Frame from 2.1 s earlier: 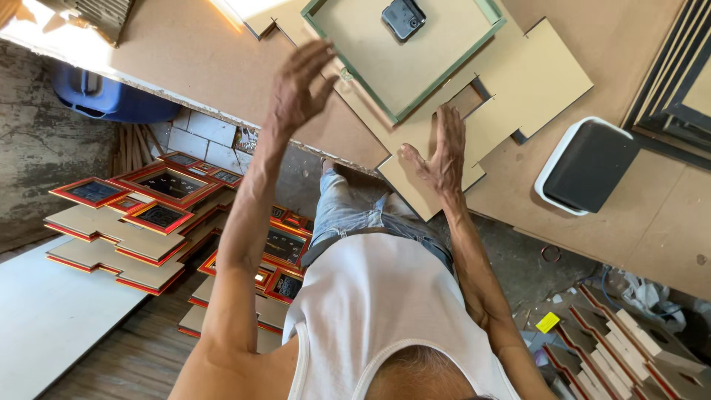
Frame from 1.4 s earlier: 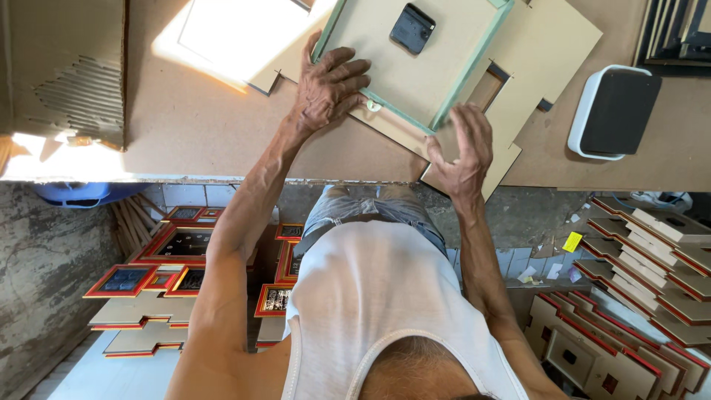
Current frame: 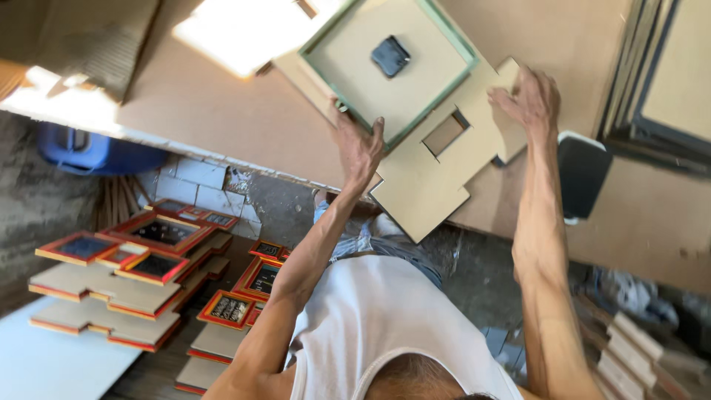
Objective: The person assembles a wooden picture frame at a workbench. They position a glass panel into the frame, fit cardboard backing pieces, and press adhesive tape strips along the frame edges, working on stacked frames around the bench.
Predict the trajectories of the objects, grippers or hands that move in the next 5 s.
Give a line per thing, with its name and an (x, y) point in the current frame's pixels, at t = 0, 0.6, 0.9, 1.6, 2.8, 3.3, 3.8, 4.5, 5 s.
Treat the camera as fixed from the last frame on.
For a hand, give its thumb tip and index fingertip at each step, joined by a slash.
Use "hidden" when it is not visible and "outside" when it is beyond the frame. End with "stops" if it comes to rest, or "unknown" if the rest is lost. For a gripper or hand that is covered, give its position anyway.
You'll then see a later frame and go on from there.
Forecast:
wooden clock frame with green-edged box: (387, 76) (387, 61) stops
brown paper tape strip: hidden hidden hidden (356, 171) (548, 225) (536, 186) (543, 174) (547, 178) (550, 178)
left hand: (379, 122)/(331, 99) (304, 45)/(294, 28) outside (360, 167)/(360, 163) (532, 209)/(510, 234) (548, 156)/(531, 146) (543, 145)/(517, 145) (530, 243)/(552, 209) (510, 254)/(551, 204)
right hand: (488, 91)/(515, 71) (448, 152)/(481, 125) (430, 172)/(455, 152) (376, 200)/(396, 161) (550, 246)/(558, 248) (538, 209)/(555, 216) (492, 216)/(541, 199) (488, 229)/(529, 214) (534, 222)/(552, 220)

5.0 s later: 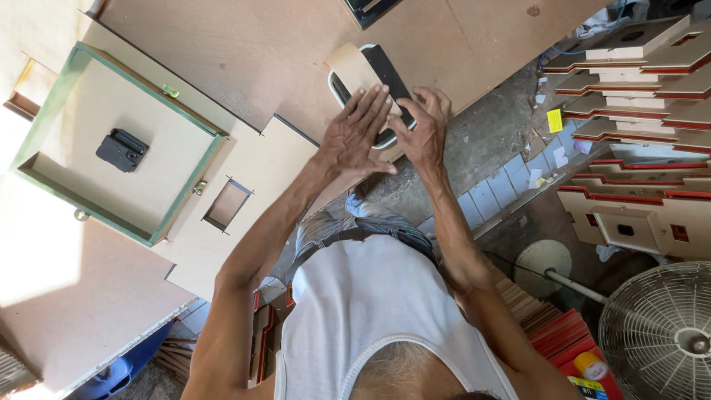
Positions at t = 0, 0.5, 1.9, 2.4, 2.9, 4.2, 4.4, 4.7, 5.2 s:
brown paper tape strip: (360, 78) (370, 91) (414, 135) (429, 131) (260, 199) (207, 175) stops
left hand: (393, 169)/(384, 95) (388, 148)/(377, 72) (397, 137)/(375, 75) (401, 151)/(400, 71) (244, 237)/(231, 235) (169, 217)/(165, 221) (168, 218)/(165, 222) (166, 221)/(163, 225) (170, 219)/(157, 225)
right hand: (391, 120)/(401, 104) (378, 121)/(395, 110) (449, 178)/(453, 179) (461, 157)/(467, 154) (296, 159)/(286, 149) (243, 119)/(250, 112) (238, 118)/(248, 114) (235, 119)/(245, 111) (242, 108)/(234, 61)

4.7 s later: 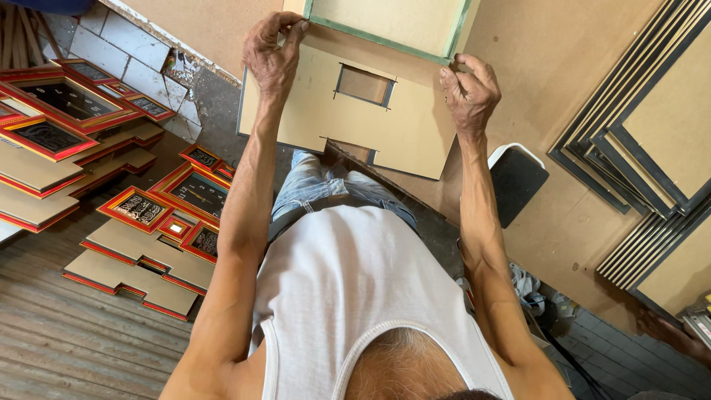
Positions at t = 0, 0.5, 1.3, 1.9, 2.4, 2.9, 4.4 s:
brown paper tape strip: (375, 54) (375, 54) (354, 46) (368, 52) (361, 76) (350, 65) (336, 59)
left hand: (307, 22)/(300, 19) (306, 24)/(294, 10) (307, 24)/(291, 2) (314, 34)/(312, 27) (351, 55)/(341, 50) (288, 38)/(298, 26) (411, 84)/(411, 68)
right hand: (441, 71)/(448, 77) (444, 70)/(487, 51) (389, 56)/(400, 36) (421, 71)/(434, 59) (378, 59)/(386, 60) (412, 79)/(415, 70) (450, 97)/(455, 87)

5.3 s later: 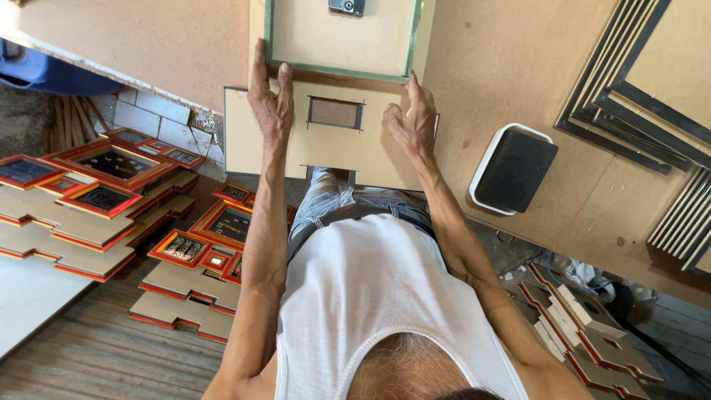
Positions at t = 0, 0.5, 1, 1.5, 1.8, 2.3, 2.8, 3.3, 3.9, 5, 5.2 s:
wooden clock frame with green-edged box: (342, 44) (345, 41) (345, 43) (346, 41) (350, 39) (353, 36) (349, 44) (342, 50) outside (332, 6) (332, 6)
brown paper tape strip: (339, 82) (352, 86) (355, 76) (355, 62) (362, 67) (360, 68) (362, 78) (340, 48) stops
left hand: (278, 65)/(253, 42) (290, 74)/(269, 48) (285, 66)/(271, 44) (280, 56)/(274, 35) (281, 58)/(276, 38) (307, 68)/(278, 27) (391, 84)/(394, 38) (271, 66)/(261, 26) (280, 9)/outside outside outside
right hand: (397, 106)/(415, 74) (411, 84)/(415, 72) (413, 79)/(412, 73) (413, 75)/(414, 65) (418, 73)/(420, 67) (406, 71)/(415, 71) (406, 75)/(414, 72) (418, 95)/(432, 74) (367, 124)/(381, 90) (306, 132)/(310, 117) (313, 107)/(320, 82)

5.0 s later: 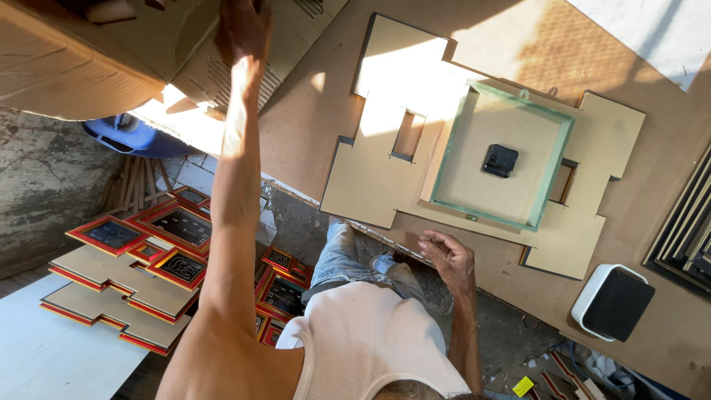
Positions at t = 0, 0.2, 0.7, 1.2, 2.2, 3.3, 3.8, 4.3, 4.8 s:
brown paper tape strip: hidden (412, 95) (579, 281) (591, 327) (595, 287) (601, 288) (595, 285) (594, 290) (560, 338)
left hand: outside (405, 107)/(402, 105) (566, 287)/(575, 281) (575, 333)/(575, 318) (560, 345)/(594, 318) (549, 338)/(607, 302) (549, 328)/(607, 314) (557, 331)/(612, 307) (562, 335)/(602, 304)
right hand: (424, 246)/(426, 232) (449, 235)/(456, 215) (584, 301)/(595, 288) (596, 331)/(602, 328) (572, 314)/(581, 319) (571, 318)/(593, 322) (566, 312)/(576, 325) (567, 319)/(567, 325) (531, 378)/(532, 377)

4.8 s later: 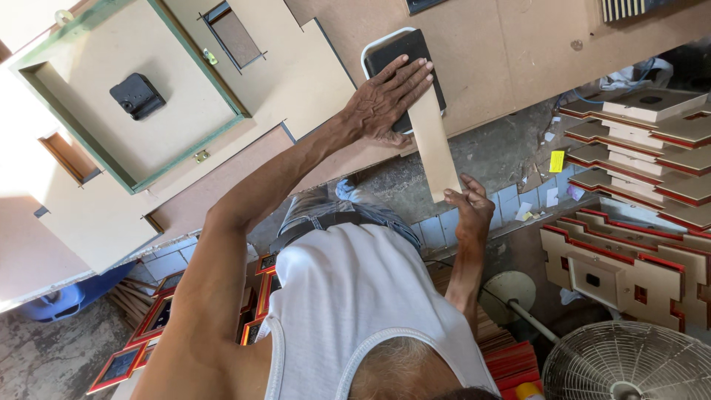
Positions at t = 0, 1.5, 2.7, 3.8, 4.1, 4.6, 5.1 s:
brown paper tape strip: (432, 142) (228, 150) (221, 142) (216, 143) (210, 147) (218, 136) (227, 133)
left hand: (414, 145)/(430, 77) (189, 180)/(184, 182) (170, 168)/(164, 172) (177, 166)/(157, 153) (176, 168)/(161, 155) (179, 160)/(164, 149) (193, 155)/(179, 157)
right hand: (448, 194)/(451, 191) (285, 117)/(291, 113) (266, 103)/(279, 101) (251, 113)/(245, 102) (229, 120)/(230, 108) (255, 102)/(258, 90) (260, 102)/(256, 94)

